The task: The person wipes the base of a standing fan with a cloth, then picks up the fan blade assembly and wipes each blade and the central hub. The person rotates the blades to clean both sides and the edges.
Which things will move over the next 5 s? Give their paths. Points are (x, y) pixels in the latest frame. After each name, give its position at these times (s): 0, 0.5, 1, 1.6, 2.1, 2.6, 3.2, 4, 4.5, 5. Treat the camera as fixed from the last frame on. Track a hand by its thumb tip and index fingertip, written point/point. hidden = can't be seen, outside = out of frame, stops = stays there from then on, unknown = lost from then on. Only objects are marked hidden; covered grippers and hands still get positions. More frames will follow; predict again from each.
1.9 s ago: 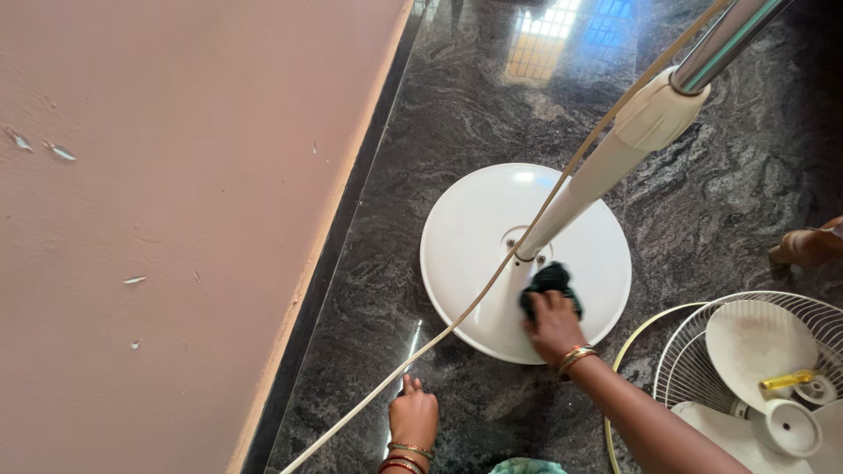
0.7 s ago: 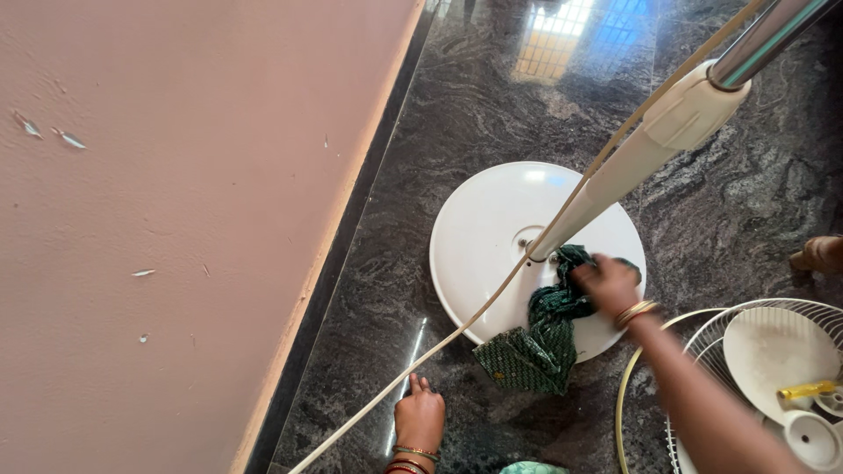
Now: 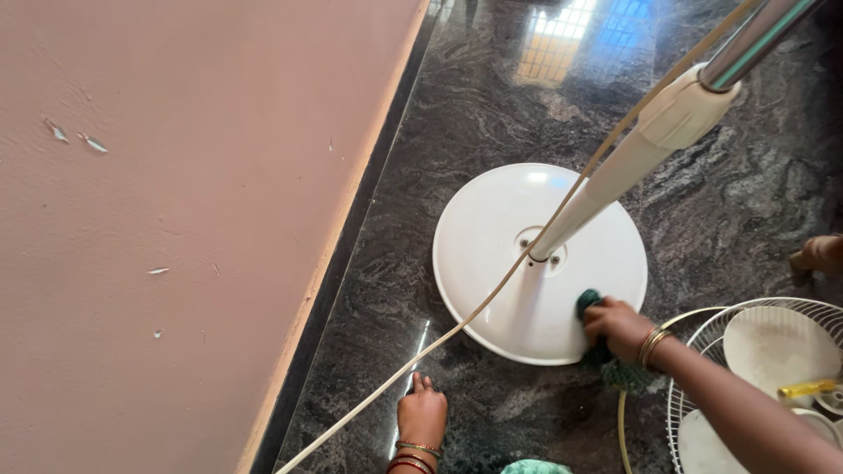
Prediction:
dark green cloth: (599, 336) (562, 291) (467, 220) (474, 314) (628, 228) (547, 157) (598, 271) (630, 228) (532, 222) (702, 145)
left hand: (430, 400)/(429, 400) (425, 404)/(424, 405) (437, 401)/(430, 389) (435, 396)/(431, 391) (460, 321)/(451, 294) (464, 318)/(454, 294) (473, 336)/(456, 308) (464, 344)/(454, 332) (468, 335)/(457, 316) (470, 337)/(446, 294)
right hand: (606, 336)/(583, 341) (571, 290)/(569, 269) (478, 235)/(466, 215) (489, 343)/(464, 342) (633, 212)/(624, 199) (547, 170)/(546, 159) (571, 288)/(591, 272) (687, 221)/(651, 191) (522, 241)/(539, 235) (620, 181)/(646, 147)

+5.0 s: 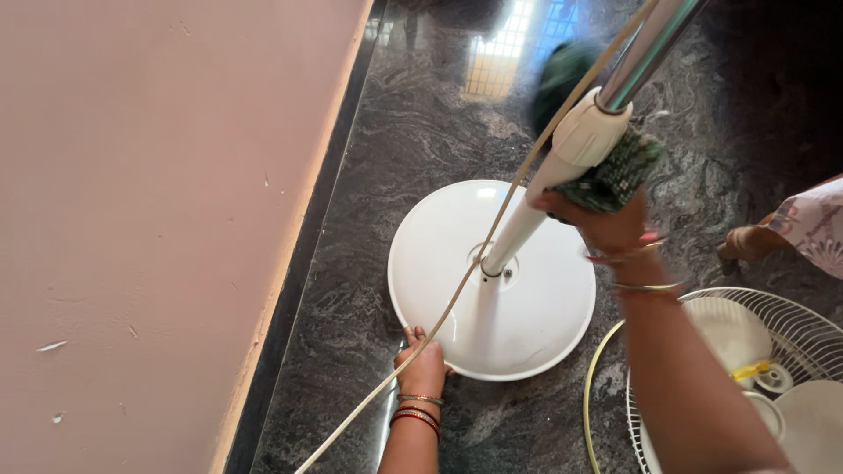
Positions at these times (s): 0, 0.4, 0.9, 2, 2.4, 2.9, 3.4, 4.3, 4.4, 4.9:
dark green cloth: (606, 158) (513, 253) (530, 249) (512, 303) (550, 277) (588, 250) (489, 358) (515, 181) (484, 191) (575, 260)
left hand: (448, 367)/(416, 327) (447, 384)/(415, 347) (481, 242)/(477, 238) (493, 309)/(483, 315) (445, 349)/(434, 329) (456, 364)/(434, 331) (429, 365)/(429, 340) (458, 364)/(423, 335) stops
right hand: (540, 202)/(560, 165) (480, 255)/(504, 249) (554, 243)/(543, 223) (517, 307)/(518, 291) (523, 244)/(516, 219) (569, 266)/(577, 249) (465, 409)/(440, 375) (507, 208)/(508, 175) (494, 214)/(487, 174) (591, 288)/(582, 259)

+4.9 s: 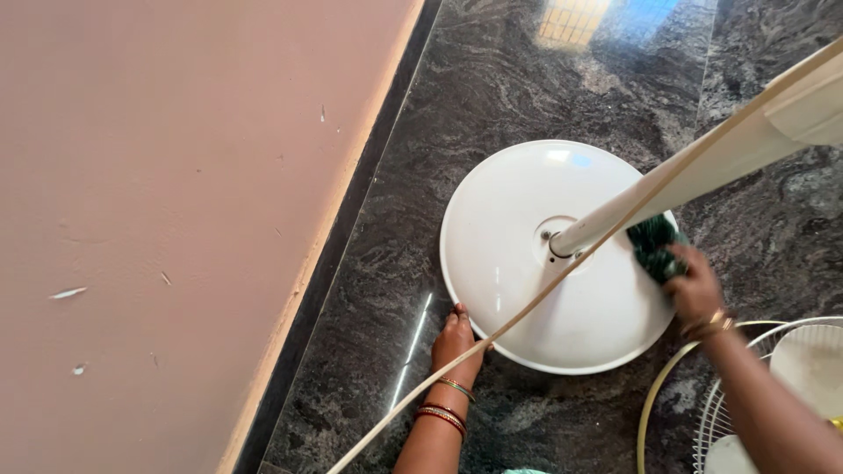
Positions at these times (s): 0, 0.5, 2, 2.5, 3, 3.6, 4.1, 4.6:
dark green cloth: (656, 248) (506, 186) (584, 226) (522, 260) (609, 256) (608, 277) (471, 314) (655, 335)
left hand: (489, 343)/(457, 304) (486, 337)/(458, 299) (472, 344)/(448, 296) (467, 357)/(441, 305) (473, 350)/(446, 299) (472, 352)/(444, 302) (425, 336)/(431, 315) (471, 352)/(453, 315)
right hand: (669, 283)/(664, 247) (507, 217)/(513, 181) (602, 246)/(595, 232) (505, 270)/(513, 240) (592, 249)/(585, 243) (564, 277)/(582, 258) (436, 326)/(436, 294) (654, 353)/(625, 361)

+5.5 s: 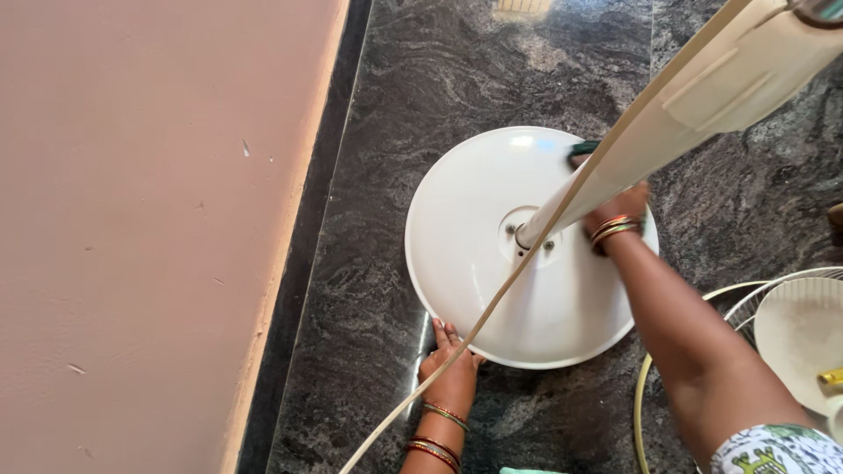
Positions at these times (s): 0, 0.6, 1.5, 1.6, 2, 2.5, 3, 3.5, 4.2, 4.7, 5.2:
dark green cloth: (584, 155) (552, 285) (620, 319) (652, 284) (620, 192) (640, 270) (536, 241) (535, 243) (555, 239) (599, 242) (542, 344)
left hand: (485, 356)/(444, 324) (466, 362)/(457, 324) (435, 387)/(425, 366) (436, 389)/(427, 368) (435, 375)/(425, 355) (433, 368)/(425, 350) (430, 375)/(425, 369) (425, 373)/(423, 375) (428, 378)/(425, 376) (426, 374)/(423, 369) (423, 372)/(417, 370)
right hand: (586, 174)/(603, 179) (543, 307)/(541, 274) (626, 339)/(610, 341) (683, 279)/(659, 293) (617, 158)/(616, 136) (612, 296)/(618, 270) (534, 264)/(518, 240) (551, 261)/(531, 248) (576, 255)/(540, 244) (593, 286)/(586, 245) (537, 377)/(511, 378)

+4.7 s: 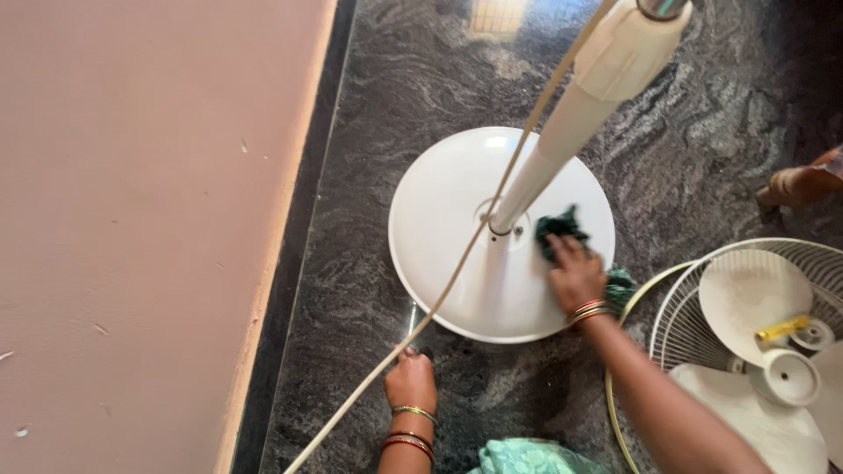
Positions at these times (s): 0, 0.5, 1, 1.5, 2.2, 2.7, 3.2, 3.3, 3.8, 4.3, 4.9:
dark green cloth: (564, 237) (518, 331) (561, 326) (598, 382) (472, 458) outside outside outside (679, 450) hidden hidden
white three-blade fan propeller: (790, 377) (790, 377) (790, 377) (790, 377) (748, 350) outside outside outside outside outside hidden
left hand: (413, 364)/(410, 361) (410, 363)/(405, 362) (508, 356)/(481, 332) (660, 376)/(601, 313) (458, 423)/(463, 409) (451, 406)/(442, 436) (551, 447)/(542, 451) outside/(578, 453) (706, 360)/(675, 280) (835, 285)/(758, 212) unknown
right hand: (560, 277)/(553, 240) (514, 361)/(491, 363) (580, 328)/(562, 303) (604, 353)/(582, 330) (714, 409)/(705, 414) outside outside outside outside outside outside

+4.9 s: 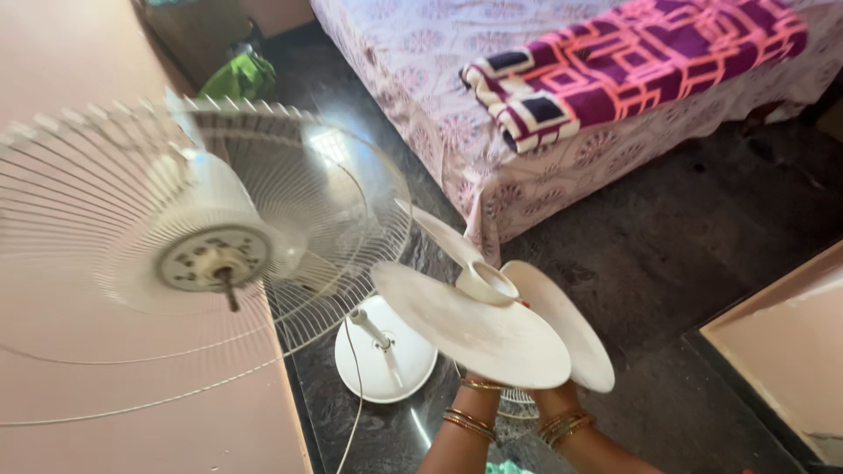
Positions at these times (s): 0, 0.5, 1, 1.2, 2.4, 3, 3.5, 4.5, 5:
dark green cloth: hidden (591, 409) (687, 289) (670, 277) (285, 213) (354, 405) (416, 305) (307, 325) (254, 282)
white three-blade fan propeller: (487, 283) (438, 342) outside (361, 427) (418, 353) (416, 353) (419, 372) (360, 335) (345, 348)
left hand: (521, 306)/(507, 292) (484, 333)/(464, 299) (369, 404)/(347, 342) (424, 395)/(403, 335) (467, 324)/(447, 288) (451, 350)/(430, 315) (478, 354)/(465, 317) (406, 353)/(402, 327) (408, 353)/(394, 332)
right hand: (530, 365)/(526, 358) (632, 383)/(624, 367) (700, 195)/(678, 189) (671, 118)/(653, 93) (321, 243)/(218, 158) outside (401, 249)/(347, 195) (313, 354)/(286, 321) (247, 271)/(194, 256)

